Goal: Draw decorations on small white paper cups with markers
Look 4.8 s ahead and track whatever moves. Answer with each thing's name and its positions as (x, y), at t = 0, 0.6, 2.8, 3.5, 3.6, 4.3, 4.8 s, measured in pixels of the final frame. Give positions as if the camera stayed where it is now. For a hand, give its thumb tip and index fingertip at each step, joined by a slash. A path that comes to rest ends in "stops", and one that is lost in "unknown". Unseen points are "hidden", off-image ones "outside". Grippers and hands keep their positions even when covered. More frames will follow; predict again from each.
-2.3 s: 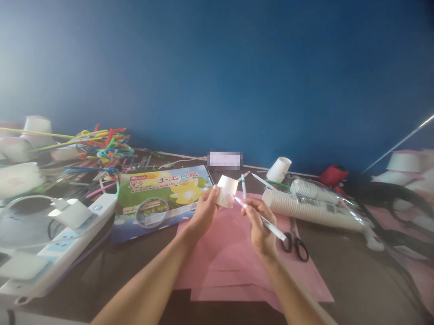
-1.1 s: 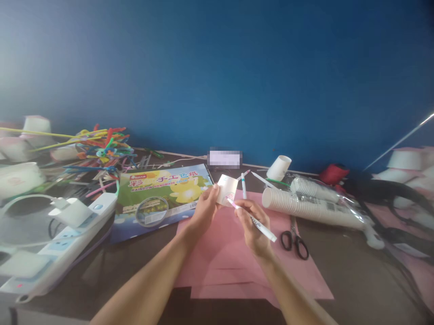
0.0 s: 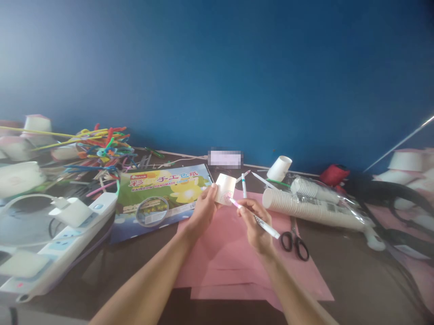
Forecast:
white marker with pink tip: (255, 218) (262, 215) (256, 214) (256, 215) (257, 214) (258, 216) (264, 214)
left hand: (217, 185)/(222, 189) (209, 180)/(220, 181) (216, 185)/(229, 183) (217, 183)/(234, 184) (220, 185)/(233, 185) (221, 187)/(234, 186) (220, 188)/(227, 186)
right hand: (242, 207)/(238, 206) (248, 203)/(244, 202) (243, 205)/(245, 192) (245, 205)/(244, 192) (246, 205)/(244, 193) (246, 205)/(244, 193) (245, 207)/(240, 205)

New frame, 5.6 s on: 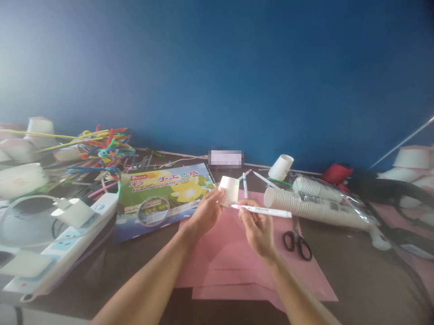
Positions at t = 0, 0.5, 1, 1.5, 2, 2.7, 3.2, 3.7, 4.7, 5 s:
white marker with pink tip: (262, 211) (267, 209) (263, 211) (263, 210) (266, 210) (266, 209) (268, 208) (269, 207) (256, 216) (255, 215)
left hand: (223, 188)/(230, 192) (224, 189)/(230, 191) (224, 190)/(231, 188) (224, 190)/(228, 191) (223, 189)/(228, 189) (222, 187)/(230, 186) (223, 187)/(231, 184) (222, 186)/(229, 182) (220, 185)/(230, 184) (221, 187)/(230, 187)
right hand: (242, 207)/(237, 206) (248, 205)/(243, 204) (242, 207)/(239, 207) (245, 207)/(240, 207) (246, 206)/(241, 208) (247, 205)/(242, 207) (249, 203)/(245, 206) (250, 202)/(246, 205) (242, 206)/(245, 190) (242, 206)/(245, 190)

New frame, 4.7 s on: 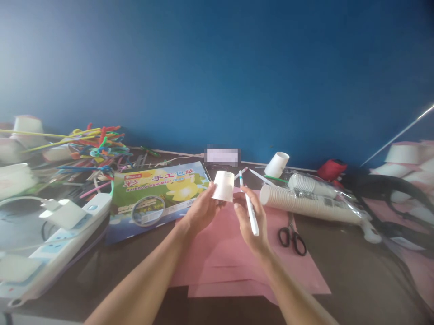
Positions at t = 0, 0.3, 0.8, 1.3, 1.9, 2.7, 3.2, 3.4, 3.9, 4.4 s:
white marker with pink tip: (252, 213) (251, 212) (262, 215) (257, 215) stops
right hand: (237, 203)/(240, 188) (237, 203)/(241, 188) (248, 200)/(244, 189) (240, 205)/(231, 204) (239, 205)/(231, 203) (241, 204)/(234, 202) stops

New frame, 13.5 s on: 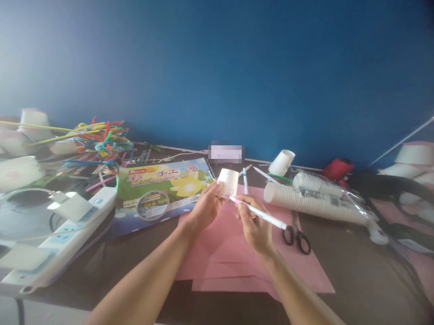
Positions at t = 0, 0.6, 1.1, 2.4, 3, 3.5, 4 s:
white marker with pink tip: (258, 212) (260, 212) (259, 210) (262, 210) (263, 210) (261, 210) (269, 206)
right hand: (240, 203)/(236, 200) (242, 203)/(237, 202) (242, 202)/(237, 200) (244, 200)/(240, 199) (245, 200)/(240, 200) (244, 200)/(239, 200) (253, 195)/(248, 195)

